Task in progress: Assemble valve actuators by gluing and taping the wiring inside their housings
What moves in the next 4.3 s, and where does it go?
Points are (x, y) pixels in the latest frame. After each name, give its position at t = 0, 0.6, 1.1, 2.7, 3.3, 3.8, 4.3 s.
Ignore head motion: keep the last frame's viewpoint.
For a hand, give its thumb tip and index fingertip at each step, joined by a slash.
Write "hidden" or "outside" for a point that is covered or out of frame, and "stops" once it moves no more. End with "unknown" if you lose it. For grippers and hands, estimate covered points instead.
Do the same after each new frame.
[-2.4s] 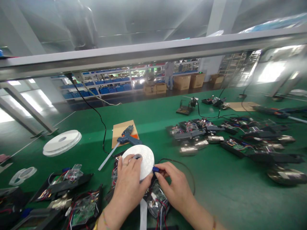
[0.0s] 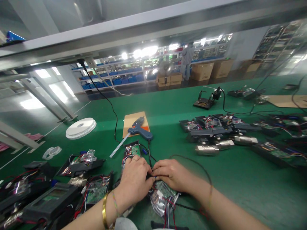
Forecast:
black valve actuator with open housing and wiring: (164, 197) (164, 197) (164, 197) (176, 191) stops
left hand: (152, 176)/(152, 177) (154, 177)/(150, 178) (155, 176)/(149, 175) (173, 207)/(169, 192) (164, 217)/(177, 207) unknown
right hand: (155, 175)/(149, 179) (158, 177)/(151, 169) (156, 175)/(151, 171) (177, 170)/(174, 168) (178, 167)/(175, 166) (185, 166)/(179, 165) (185, 174)/(185, 175)

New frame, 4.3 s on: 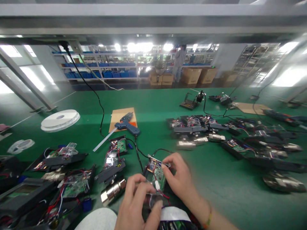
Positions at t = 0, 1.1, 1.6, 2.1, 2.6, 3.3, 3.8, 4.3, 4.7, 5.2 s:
white foam tape roll: (98, 220) (98, 220) (98, 220) (98, 220) (98, 220) outside outside outside outside outside
black valve actuator with open housing and wiring: (156, 180) (159, 190) (157, 182) (164, 184) (175, 191) stops
white strip of tape backing: (174, 213) (174, 213) (174, 213) (174, 213) (174, 213) outside outside outside outside hidden
right hand: (165, 165)/(165, 166) (174, 200)/(160, 171) (166, 194)/(156, 176) (176, 196)/(166, 179) (213, 197)/(206, 177) outside outside outside outside outside

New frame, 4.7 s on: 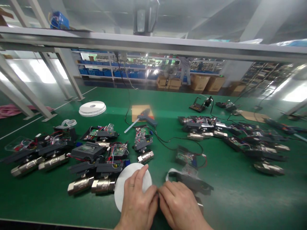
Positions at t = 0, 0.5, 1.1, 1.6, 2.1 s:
white strip of tape backing: (169, 174) (185, 177) (161, 139) hidden hidden
left hand: (150, 190)/(155, 191) (153, 191)/(158, 179) (147, 129)/(153, 130) unknown
right hand: (163, 193)/(161, 200) (204, 152)/(198, 156) (196, 144)/(191, 130) (222, 162)/(214, 155) (194, 170)/(189, 148)

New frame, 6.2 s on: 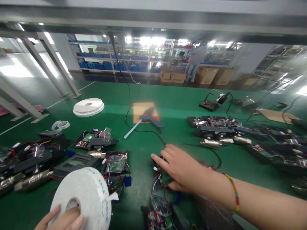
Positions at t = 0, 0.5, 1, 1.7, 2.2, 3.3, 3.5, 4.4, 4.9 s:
white foam tape roll: hidden hidden hidden (137, 161) (135, 154) (152, 159) stops
black valve actuator with open housing and wiring: (161, 188) (161, 189) (165, 189) (167, 188) (166, 186) (177, 185) (176, 188) (180, 207) (176, 209)
right hand: (169, 187)/(152, 156) (161, 196)/(156, 172) (164, 171)/(166, 169) (163, 166)/(166, 168) (185, 196)/(167, 172) (202, 183)/(174, 170) (205, 189)/(175, 176) unknown

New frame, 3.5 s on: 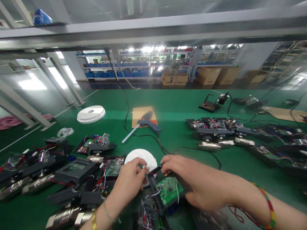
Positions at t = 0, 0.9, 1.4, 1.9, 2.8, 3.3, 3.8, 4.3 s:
white foam tape roll: (141, 161) (141, 161) (141, 161) (141, 161) (145, 163) (142, 155) (129, 199) (140, 229)
black valve actuator with open housing and wiring: (166, 192) (162, 205) (161, 207) (152, 188) (160, 190) (157, 188) stops
left hand: (144, 169)/(147, 167) (153, 191)/(167, 163) (150, 193)/(160, 179) (140, 170)/(148, 165) (145, 183)/(145, 164) (138, 175)/(140, 155) unknown

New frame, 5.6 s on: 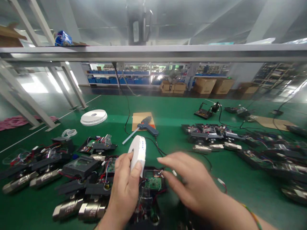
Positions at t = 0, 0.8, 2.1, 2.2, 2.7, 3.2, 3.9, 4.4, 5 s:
white foam tape roll: (138, 155) (135, 157) (142, 157) (142, 157) (143, 156) (144, 153) (131, 150) stops
left hand: (136, 162)/(138, 155) (136, 164)/(134, 158) (150, 165)/(144, 159) (150, 164)/(145, 159) (151, 164)/(146, 159) (153, 162)/(147, 153) (157, 161)/(160, 161) (155, 162)/(159, 165) (161, 166)/(162, 163)
right hand: (164, 173)/(156, 166) (159, 180)/(160, 179) (160, 165)/(159, 167) (160, 165)/(159, 167) (159, 165)/(159, 169) (160, 158)/(163, 164) (158, 165)/(156, 165) (157, 164)/(157, 163) (156, 160)/(159, 162)

